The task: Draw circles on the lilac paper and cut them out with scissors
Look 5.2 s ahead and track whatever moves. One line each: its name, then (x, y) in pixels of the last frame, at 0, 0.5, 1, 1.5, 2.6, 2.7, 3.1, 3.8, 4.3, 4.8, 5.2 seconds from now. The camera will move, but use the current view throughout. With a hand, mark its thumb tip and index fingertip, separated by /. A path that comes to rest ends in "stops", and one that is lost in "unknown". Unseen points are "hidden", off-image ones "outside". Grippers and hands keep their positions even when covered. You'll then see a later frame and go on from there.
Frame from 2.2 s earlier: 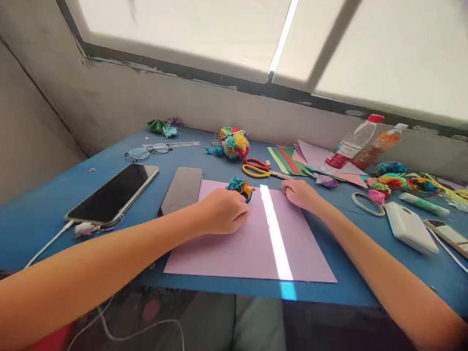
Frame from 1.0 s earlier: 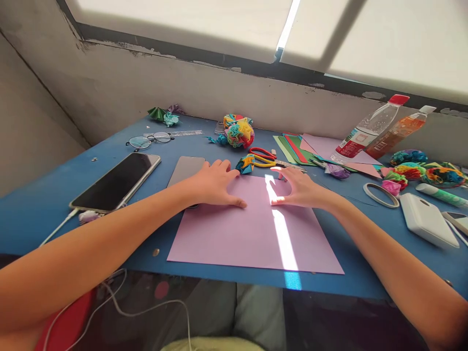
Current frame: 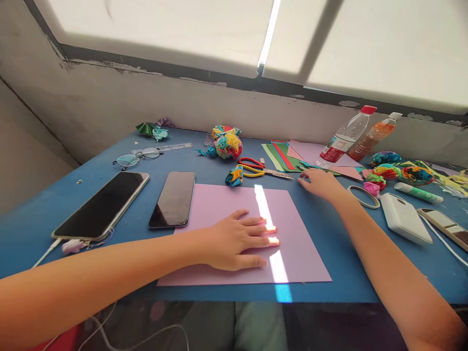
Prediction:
blue and silver drawing compass: hidden hidden hidden (295, 153) (212, 148) (213, 146) (209, 163) (202, 175) (204, 177) (202, 176) (189, 189)
dark smartphone without a case: (174, 199) (174, 199) (174, 199) (174, 199) (166, 195) stops
left hand: (268, 265)/(284, 245) (253, 238)/(264, 220) (261, 274)/(271, 257) (262, 279)/(270, 265) unknown
right hand: (300, 179)/(301, 180) (328, 173)/(328, 178) (307, 174)/(308, 176) (298, 155)/(301, 158) (215, 148)/(218, 146) (215, 145)/(216, 143) (215, 152)/(214, 155) (204, 167)/(208, 169) (206, 164)/(211, 169) (206, 166)/(205, 170) (199, 178)/(184, 184)

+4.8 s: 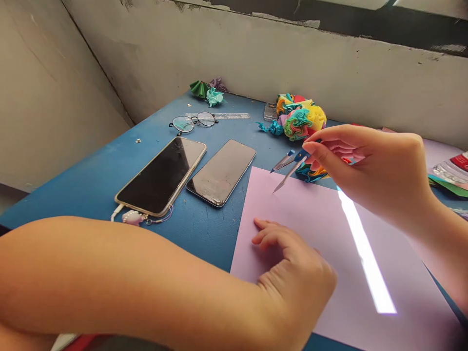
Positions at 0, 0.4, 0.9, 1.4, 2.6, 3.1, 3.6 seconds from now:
blue and silver drawing compass: (295, 160) (287, 180) (281, 180) (277, 165) (269, 165) (288, 164) (294, 190)
left hand: (302, 248)/(276, 230) (302, 254)/(286, 239) (305, 256)/(286, 239) (308, 254)/(284, 234) (297, 260)/(289, 238) (297, 262)/(283, 245) (297, 276)/(284, 266)
right hand: (310, 146)/(303, 152) (309, 164)/(283, 171) (303, 164)/(280, 171) (298, 153)/(295, 153) (284, 146)/(280, 156) (307, 146)/(323, 167) (294, 175)/(341, 189)

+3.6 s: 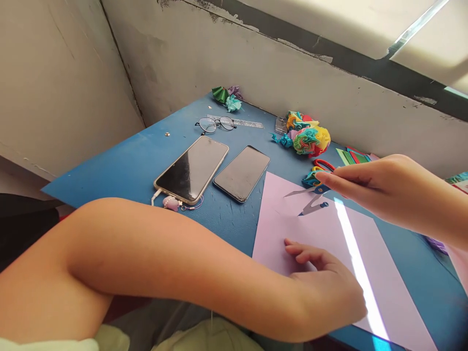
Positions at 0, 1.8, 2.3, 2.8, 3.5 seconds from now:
blue and silver drawing compass: (314, 195) hidden (338, 228) (353, 237) (375, 247)
left hand: (304, 268)/(295, 259) (296, 263)/(292, 255) (324, 340)/(331, 313) (323, 347)/(315, 280) outside/(314, 277)

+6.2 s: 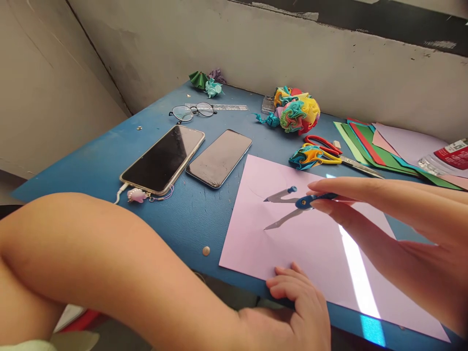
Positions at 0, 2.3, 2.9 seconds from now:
blue and silver drawing compass: (294, 205) (263, 213) (271, 203)
left hand: (301, 279)/(292, 266) (303, 296)/(304, 264) unknown
right hand: (340, 216)/(318, 197) (272, 220)/(337, 248) (264, 173)/(324, 206)

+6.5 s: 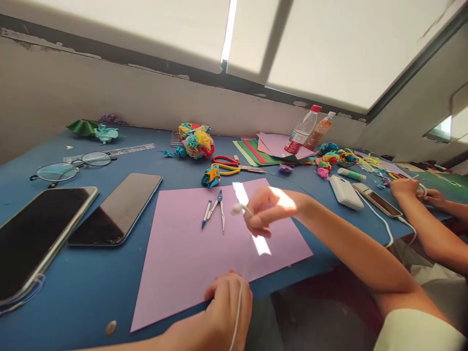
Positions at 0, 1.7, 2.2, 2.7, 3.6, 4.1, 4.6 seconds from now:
blue and silver drawing compass: (216, 208) (216, 208) (216, 208) (216, 208) (220, 200) (176, 229) (182, 235)
white wired earphones: (240, 239) (225, 227) (233, 298) (237, 299) (246, 303) outside (250, 324)
right hand: (231, 210)/(232, 211) (240, 235)/(232, 235) (250, 215)/(241, 227) (231, 200)/(217, 191) (234, 197)/(226, 199) (195, 198)/(182, 221) (183, 215)/(189, 230)

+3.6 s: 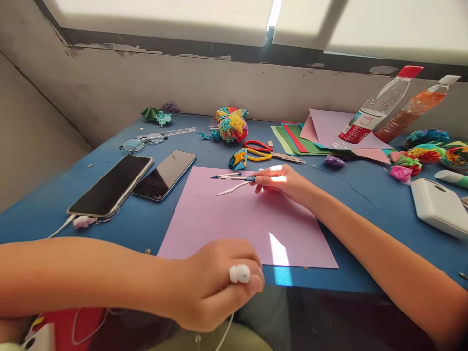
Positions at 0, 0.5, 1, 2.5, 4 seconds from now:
blue and silver drawing compass: (239, 180) (184, 191) (193, 199) (174, 216) (188, 200)
white wired earphones: (239, 275) (241, 324) (245, 296) (245, 312) (246, 312)
left hand: (254, 280)/(259, 300) (248, 334)/(277, 301) (249, 301)/(258, 303) (250, 309)/(259, 281) (247, 311)/(252, 285)
right hand: (254, 179)/(248, 181) (204, 167)/(191, 186) (193, 181)/(199, 197) (180, 198)/(169, 208) (191, 180)/(209, 195)

